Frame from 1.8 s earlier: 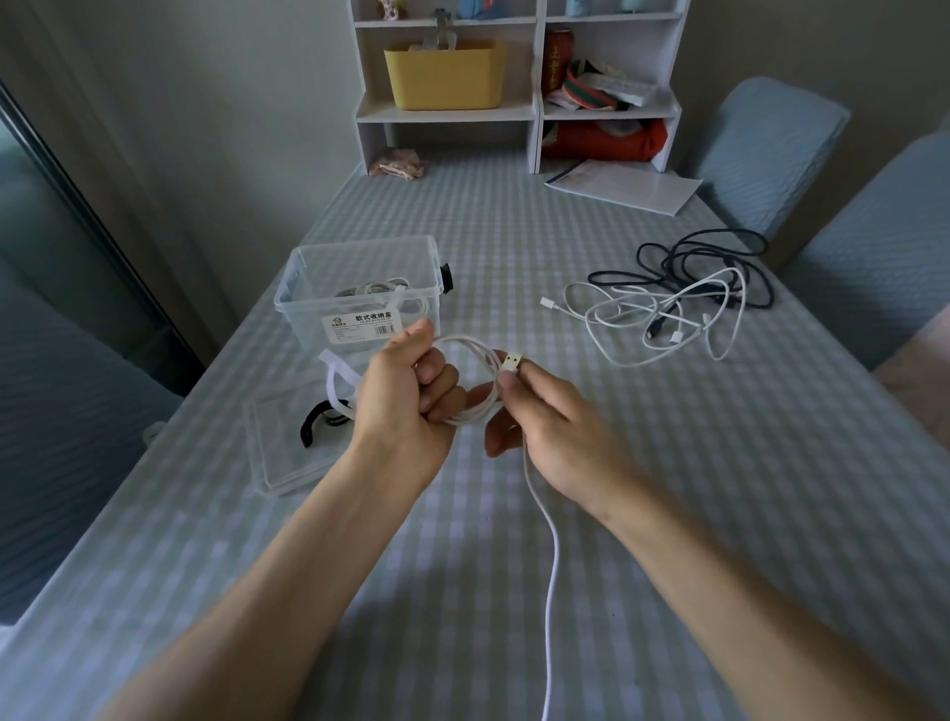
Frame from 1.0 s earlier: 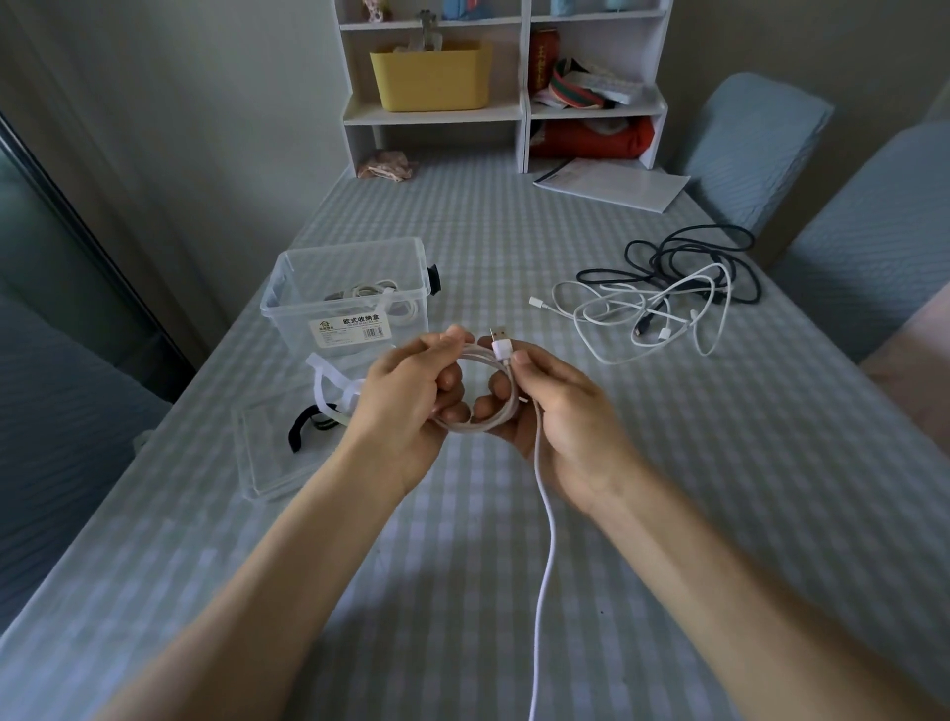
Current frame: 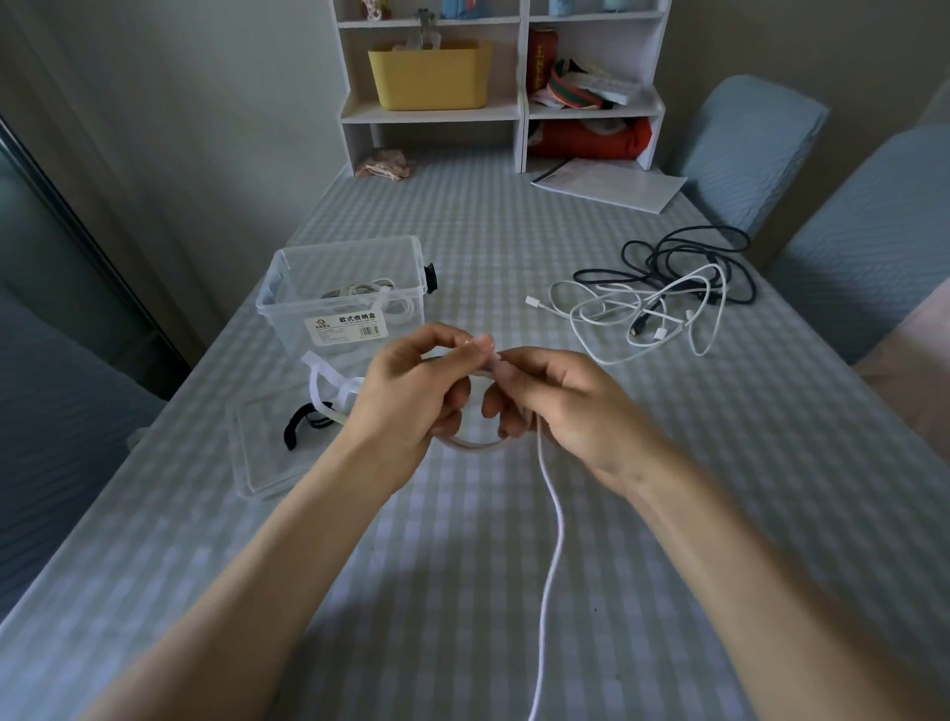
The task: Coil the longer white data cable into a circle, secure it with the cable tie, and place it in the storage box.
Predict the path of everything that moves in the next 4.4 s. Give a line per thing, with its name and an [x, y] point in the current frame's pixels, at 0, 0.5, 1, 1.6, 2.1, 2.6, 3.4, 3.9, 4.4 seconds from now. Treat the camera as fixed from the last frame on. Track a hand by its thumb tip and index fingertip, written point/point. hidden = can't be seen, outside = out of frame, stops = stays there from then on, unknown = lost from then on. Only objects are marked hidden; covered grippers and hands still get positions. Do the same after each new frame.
long white USB data cable: [484, 404] [494, 410] [487, 398] [470, 393] [487, 413] [493, 419] [476, 404] [486, 414] [427, 380]
left hand: [487, 342]/[471, 357] [454, 315]/[477, 360] [467, 339]/[456, 347] [452, 329]/[439, 345] [475, 361]/[480, 360] [492, 364]/[499, 374] [464, 349]/[453, 355] [481, 349]/[487, 366] [396, 324]/[373, 330]
right hand: [494, 370]/[476, 384] [503, 362]/[486, 382] [505, 362]/[483, 391] [485, 374]/[464, 384] [478, 387]/[478, 381] [501, 362]/[491, 394] [484, 381]/[471, 388] [496, 364]/[477, 379] [499, 353]/[481, 397]

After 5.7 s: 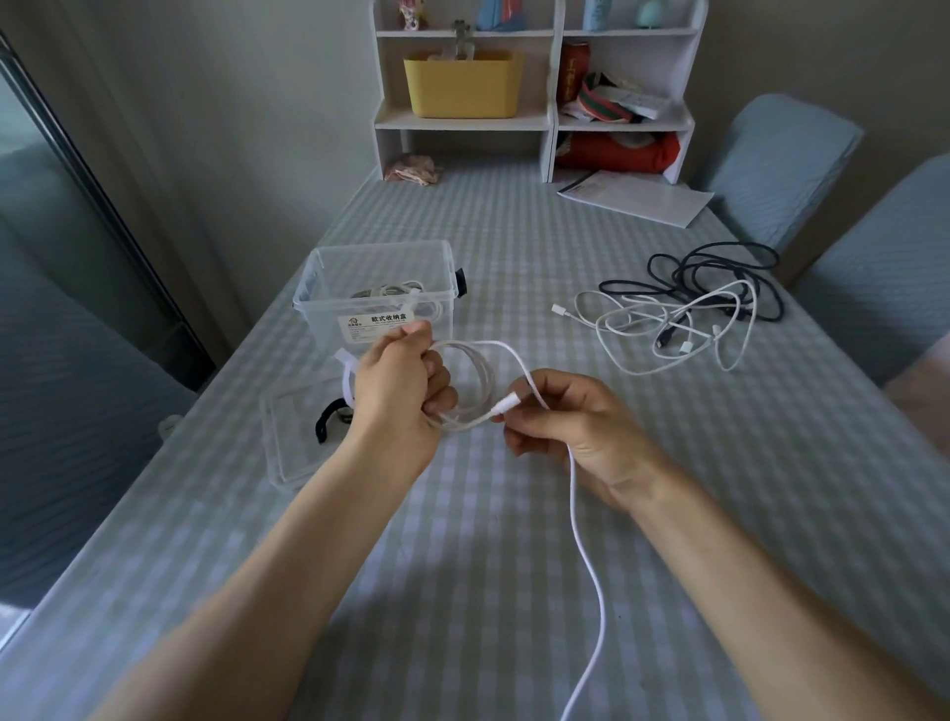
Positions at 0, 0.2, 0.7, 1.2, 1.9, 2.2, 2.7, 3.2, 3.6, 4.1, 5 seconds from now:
long white USB data cable: [475, 389] [473, 389] [472, 381] [475, 387] [477, 391] [476, 392] [492, 392] [501, 379] [507, 383] [515, 389] [523, 406]
left hand: [427, 332]/[423, 337] [433, 335]/[423, 342] [433, 336]/[416, 350] [430, 339]/[423, 345] [429, 330]/[434, 337] [427, 338]/[434, 344] [458, 347]/[467, 342] [469, 335]/[471, 327] [486, 325]/[478, 332] [517, 363]/[513, 347] [509, 371]/[510, 370]
right hand: [499, 421]/[501, 405] [503, 401]/[507, 388] [501, 384]/[510, 366] [514, 420]/[504, 381] [496, 385]/[510, 360] [509, 393]/[489, 405] [530, 378]/[509, 366] [530, 359]/[511, 336] [535, 359]/[508, 338] [540, 354]/[515, 351] [538, 377]/[514, 394]

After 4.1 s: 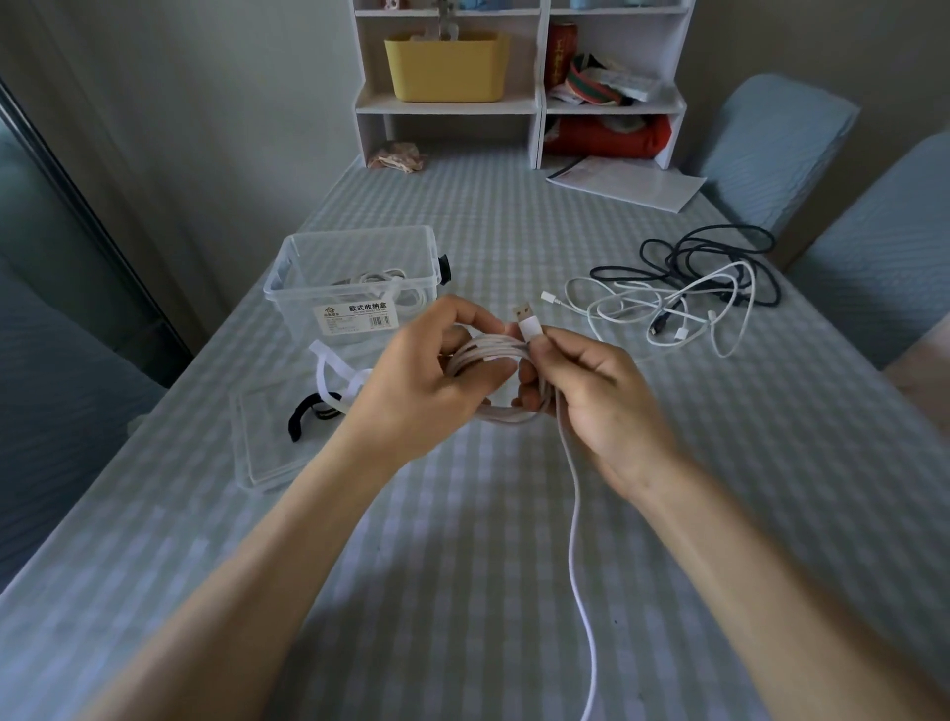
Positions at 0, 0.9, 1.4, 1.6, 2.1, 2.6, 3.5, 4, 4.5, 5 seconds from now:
long white USB data cable: [502, 379] [511, 398] [511, 395] [504, 420] [511, 390] [500, 398] [499, 392] [489, 362] [519, 397] [531, 444]
left hand: [504, 351]/[499, 334] [495, 360]/[497, 359] [492, 355]/[488, 366] [484, 357]/[466, 377] [474, 346]/[453, 375] [467, 375]/[461, 387] [486, 383]/[472, 412] [460, 345]/[474, 386] [497, 392]/[486, 418] [501, 407]/[489, 413]
right hand: [529, 341]/[501, 339] [526, 366]/[501, 385] [530, 365]/[559, 410] [519, 381]/[546, 405] [528, 369]/[553, 410] [519, 374]/[549, 408] [545, 349]/[547, 358] [478, 407]/[487, 421] [529, 379]/[555, 420] [545, 412]/[577, 436]

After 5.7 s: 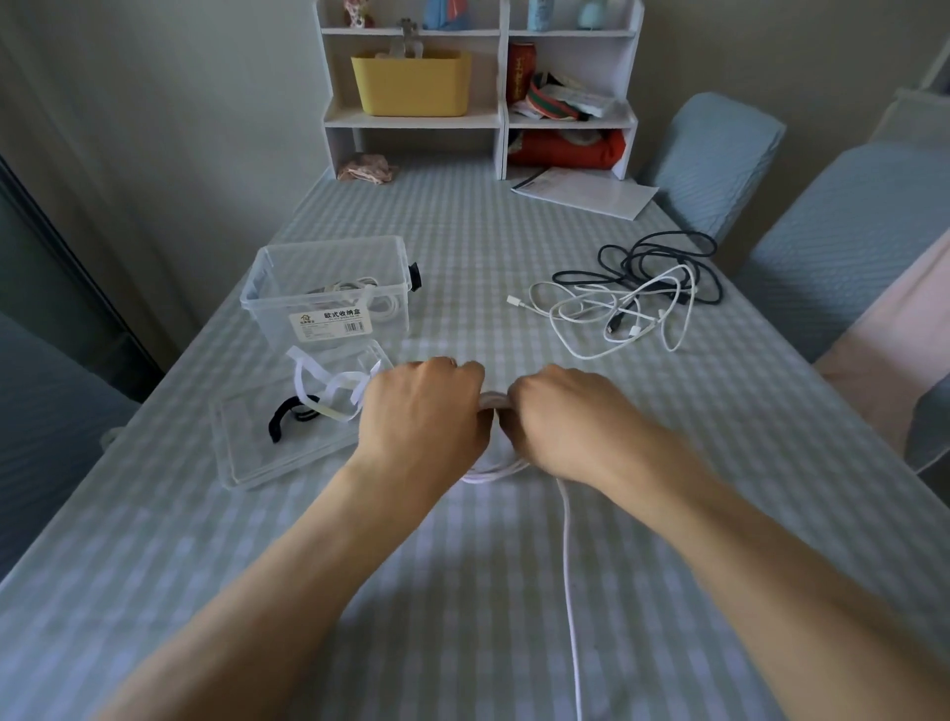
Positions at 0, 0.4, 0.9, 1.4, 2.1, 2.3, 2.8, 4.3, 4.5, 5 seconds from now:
long white USB data cable: [494, 437] [484, 426] [475, 402] [472, 407] [474, 415] [469, 420] [484, 414] [489, 363] [476, 414] [495, 417]
left hand: [474, 405]/[456, 409] [466, 398]/[447, 394] [446, 372]/[430, 409] [435, 369]/[426, 381] [438, 386]/[443, 402] [429, 391]/[424, 417] [473, 382]/[452, 416] [463, 392]/[442, 422] [458, 391]/[459, 374] [459, 399]/[476, 402]
right hand: [504, 405]/[535, 421] [507, 391]/[527, 404] [485, 384]/[516, 416] [471, 404]/[517, 424] [463, 388]/[504, 395] [470, 405]/[517, 425] [519, 337]/[507, 348] [491, 370]/[514, 392] [482, 398]/[502, 408] [509, 401]/[543, 422]

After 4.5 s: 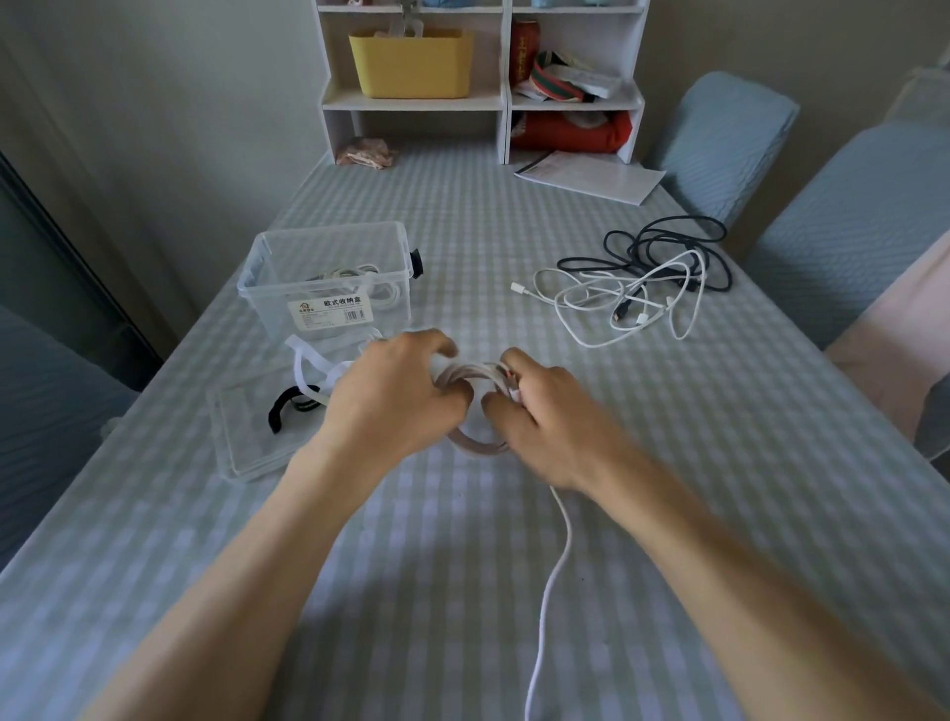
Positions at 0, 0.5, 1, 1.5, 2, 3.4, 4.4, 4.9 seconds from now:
long white USB data cable: [479, 404] [498, 407] [496, 394] [498, 420] [481, 403] [498, 420] [452, 336] [492, 351]
left hand: [460, 381]/[462, 364] [462, 389]/[479, 392] [467, 363]/[475, 385] [464, 368]/[458, 380] [442, 368]/[438, 387] [473, 392]/[476, 417] [439, 366]/[449, 380] [479, 382]/[473, 415]
right hand: [485, 389]/[506, 399] [513, 391]/[548, 413] [501, 371]/[540, 388] [488, 373]/[518, 383] [508, 389]/[546, 430] [494, 387]/[519, 414] [457, 362]/[501, 324] [511, 350]/[529, 377]

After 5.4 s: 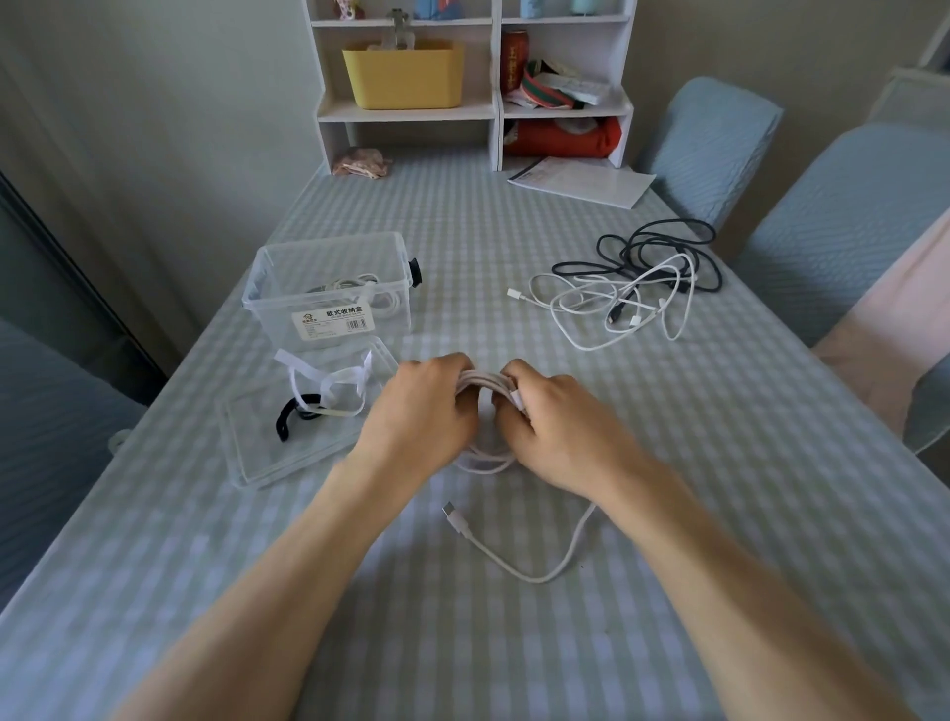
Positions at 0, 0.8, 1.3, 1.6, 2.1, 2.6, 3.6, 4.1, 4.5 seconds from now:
long white USB data cable: [487, 419] [491, 405] [503, 411] [507, 426] [489, 391] [499, 404] [514, 421] [491, 385] [509, 413]
left hand: [462, 379]/[473, 376] [451, 367]/[468, 365] [463, 382]/[478, 384] [467, 392]/[487, 392] [450, 374]/[474, 377] [469, 375]/[473, 383] [486, 389]/[495, 410] [452, 368]/[479, 371] [476, 394]/[487, 358]
right hand: [499, 400]/[508, 404] [521, 377]/[522, 407] [528, 355]/[513, 352] [517, 369]/[505, 377] [517, 409]/[500, 360] [540, 385]/[516, 403] [602, 346]/[579, 358] [534, 399]/[533, 422] [526, 390]/[530, 404]

